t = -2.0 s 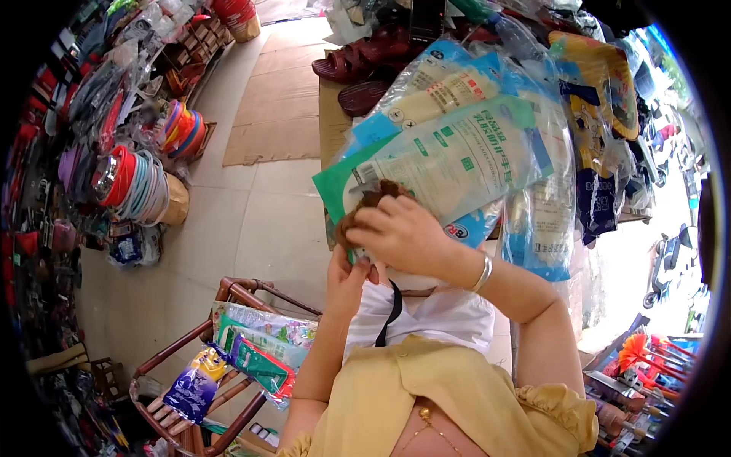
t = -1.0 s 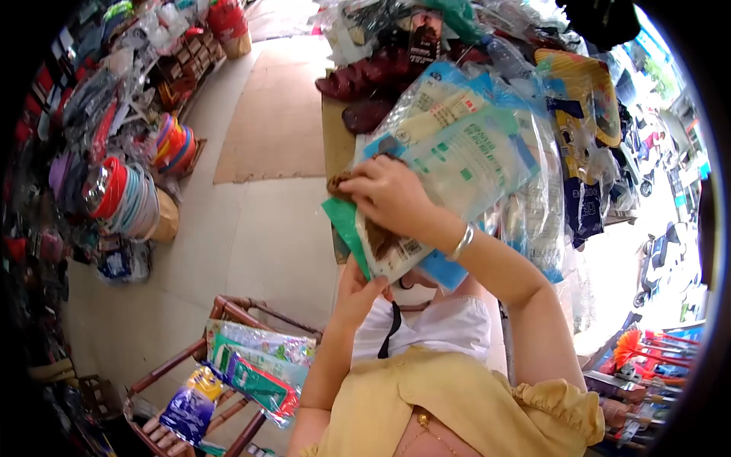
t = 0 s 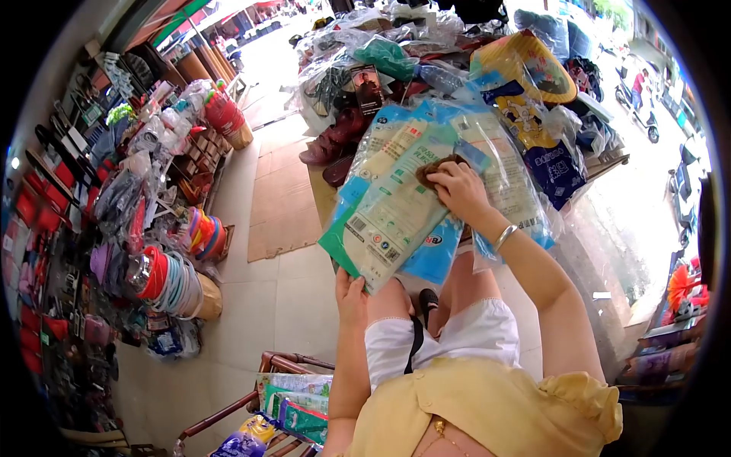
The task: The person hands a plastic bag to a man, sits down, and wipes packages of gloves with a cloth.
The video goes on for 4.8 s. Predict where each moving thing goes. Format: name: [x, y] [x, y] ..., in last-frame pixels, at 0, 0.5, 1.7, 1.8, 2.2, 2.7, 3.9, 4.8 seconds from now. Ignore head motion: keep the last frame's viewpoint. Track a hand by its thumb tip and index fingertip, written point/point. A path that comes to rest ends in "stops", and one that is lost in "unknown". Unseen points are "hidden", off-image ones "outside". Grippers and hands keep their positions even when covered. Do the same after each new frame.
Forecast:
brown cloth: [437, 171] [426, 180] [364, 221] [372, 211] [365, 215] [410, 171] [405, 146] [430, 158]
green and clear glove package: [402, 208] [401, 205] [410, 195] [408, 196] [406, 198] [400, 205] [367, 231] [369, 233]
left hand: [360, 277]/[350, 255] [359, 278]/[350, 257] [363, 272]/[354, 258] [363, 272]/[354, 257] [365, 274]/[355, 259] [364, 276]/[355, 262] [317, 292]/[310, 282] [325, 298]/[310, 287]
right hand: [436, 190]/[429, 182] [427, 202]/[418, 197] [349, 249]/[344, 245] [353, 225]/[348, 221] [369, 228]/[359, 223] [406, 202]/[397, 195] [405, 170]/[396, 163] [425, 175]/[418, 163]

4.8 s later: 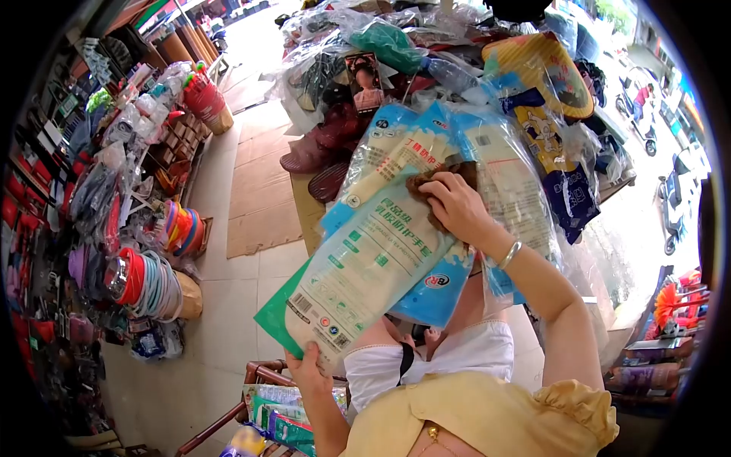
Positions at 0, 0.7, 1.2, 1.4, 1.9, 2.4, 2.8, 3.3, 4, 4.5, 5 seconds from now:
brown cloth: [443, 183] [398, 207] [384, 168] [373, 210] [401, 193] [410, 188] [409, 186] [407, 187] [408, 188] [405, 189] [506, 209]
green and clear glove package: [363, 265] [342, 282] [339, 281] [334, 284] [263, 324] [236, 445] [274, 439] outside outside outside outside
left hand: [314, 342]/[297, 327] [296, 356]/[280, 342] [296, 361]/[278, 347] [298, 359]/[278, 344] [243, 405]/[231, 393] outside [312, 454]/[308, 456] outside outside [234, 441]/[217, 440] [327, 277]/[321, 263]
right hand: [435, 203]/[429, 190] [408, 245]/[399, 235] [400, 193]/[389, 181] [378, 245]/[364, 240] [411, 185]/[403, 174] [414, 181]/[411, 166] [415, 180]/[413, 165] [414, 182]/[411, 167] [413, 182]/[410, 166] [420, 182]/[414, 169] [530, 204]/[529, 188]

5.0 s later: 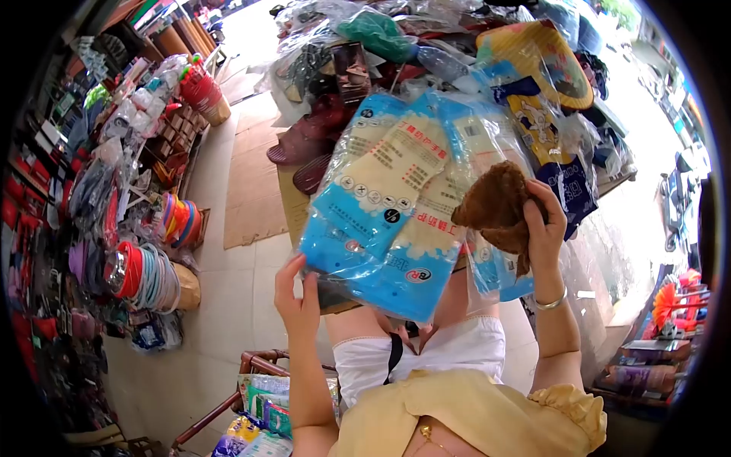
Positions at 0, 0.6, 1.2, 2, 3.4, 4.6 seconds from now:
brown cloth: [498, 208] [508, 221] [438, 218] [355, 232] [384, 171] [350, 199]
single blue glove package: [386, 183] [390, 171] [359, 216] [363, 220] [354, 255] [318, 282]
left hand: [309, 275]/[303, 260] [329, 219]/[314, 193] [284, 281]/[297, 263] [301, 289]/[322, 267] [311, 342]/[296, 306] [294, 373]/[274, 344]
right hand: [525, 204]/[524, 186] [544, 212]/[540, 197] [451, 220]/[446, 199] [371, 263]/[348, 259] [395, 197]/[379, 186] [352, 259]/[331, 248]

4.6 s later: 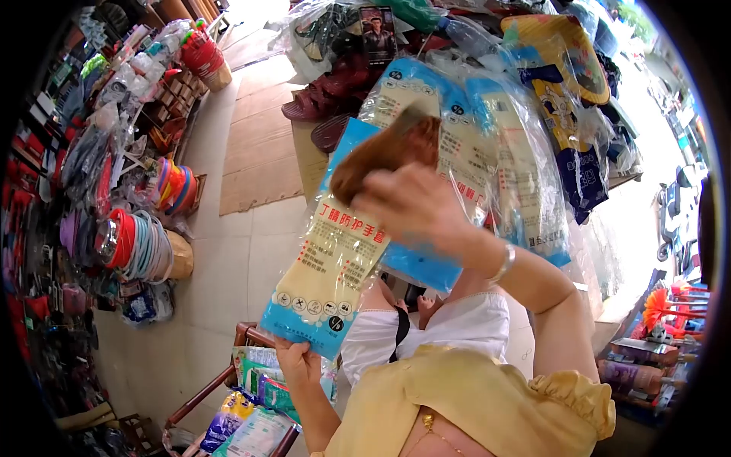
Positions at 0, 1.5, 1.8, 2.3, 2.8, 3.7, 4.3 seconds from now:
brown cloth: [386, 154] [379, 152] [431, 136] [426, 163] [424, 137] [437, 201] [437, 201]
clear bag of blue glove packages: [520, 169] [520, 169] [520, 169] [520, 169] [520, 169] [535, 172] [534, 142]
left hand: [307, 346]/[284, 313] [308, 347]/[284, 314] [309, 345]/[287, 314] [308, 344]/[287, 312] [297, 343]/[275, 318] [293, 343]/[270, 318] [290, 341]/[267, 316]
right hand: [390, 216]/[370, 202] [397, 166]/[382, 155] [435, 136]/[425, 120] [427, 178]/[412, 160] [439, 164]/[430, 147] [501, 178]/[511, 165] [601, 130]/[594, 123]

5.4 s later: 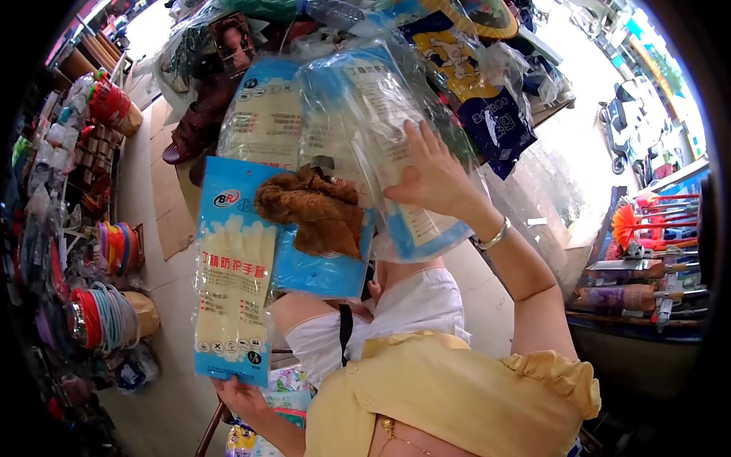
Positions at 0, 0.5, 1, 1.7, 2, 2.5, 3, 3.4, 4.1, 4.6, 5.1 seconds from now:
brown cloth: [313, 209] [313, 209] [313, 209] [313, 209] [313, 209] [276, 188] [228, 156] [292, 119] [301, 132] [307, 163] [257, 223]
single blue glove package: [236, 274] [237, 272] [236, 273] [235, 273] [236, 274] [239, 272] [239, 274] [229, 274] [210, 292] [214, 293] [222, 291]
clear bag of blue glove packages: [388, 149] [396, 145] [404, 139] [399, 143] [383, 148] [397, 136] stops
left hand: [234, 376]/[211, 359] [232, 376]/[210, 361] [233, 377]/[208, 358] [234, 379]/[211, 360] [233, 380]/[209, 361] [231, 374]/[208, 360] [232, 368]/[213, 354] [220, 377]/[201, 368] [212, 380]/[193, 367] [217, 380]/[198, 369] [238, 382]/[217, 366]
right hand: [400, 186]/[414, 122] [415, 143]/[416, 113] [433, 133]/[431, 106] [442, 118]/[429, 109] [397, 156]/[410, 97] [285, 212]/[266, 204] [235, 185]/[218, 178] [267, 106]/[257, 95] [281, 123]/[263, 103] [285, 155]/[265, 135] [226, 215]/[216, 209]

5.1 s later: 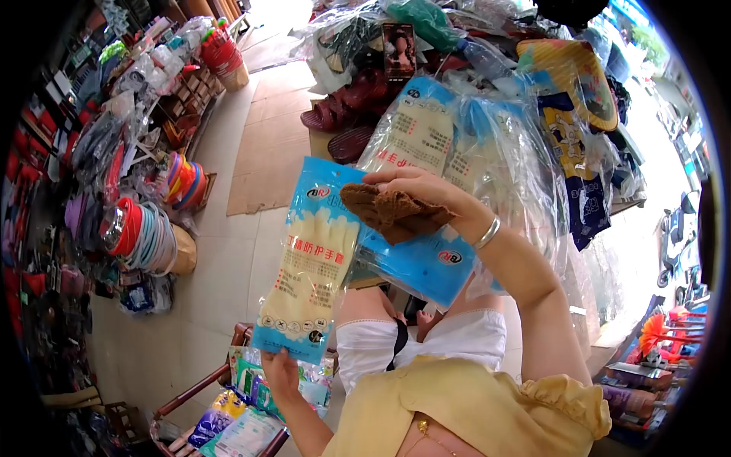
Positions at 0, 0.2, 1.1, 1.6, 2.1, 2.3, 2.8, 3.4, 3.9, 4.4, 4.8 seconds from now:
brown cloth: [394, 211] [412, 220] [416, 224] [368, 210] [395, 240] [381, 254] [230, 308] [349, 270] [362, 273] [371, 275] [431, 258]
single blue glove package: [313, 260] [327, 256] [366, 285] [358, 300] [214, 317] [219, 314] [267, 338] [208, 385] [276, 394] [265, 379] [276, 376]
left hand: [288, 349]/[271, 327] [287, 339]/[258, 323] [320, 219]/[343, 202] [278, 251]/[312, 213] [152, 296]/[164, 290] [156, 296]/[169, 298] [217, 306]/[212, 292] [174, 365]/[187, 368] [324, 385]/[321, 385] [290, 345]/[283, 346] [302, 365]/[289, 358]
right hand: [386, 191]/[369, 183] [408, 199]/[382, 194] [422, 217]/[399, 196] [383, 228]/[372, 204] [399, 232]/[385, 212] [384, 251]/[368, 231] [261, 311]/[237, 308] [338, 267]/[321, 253] [352, 272]/[334, 259] [359, 275]/[342, 261] [439, 256]/[425, 229]

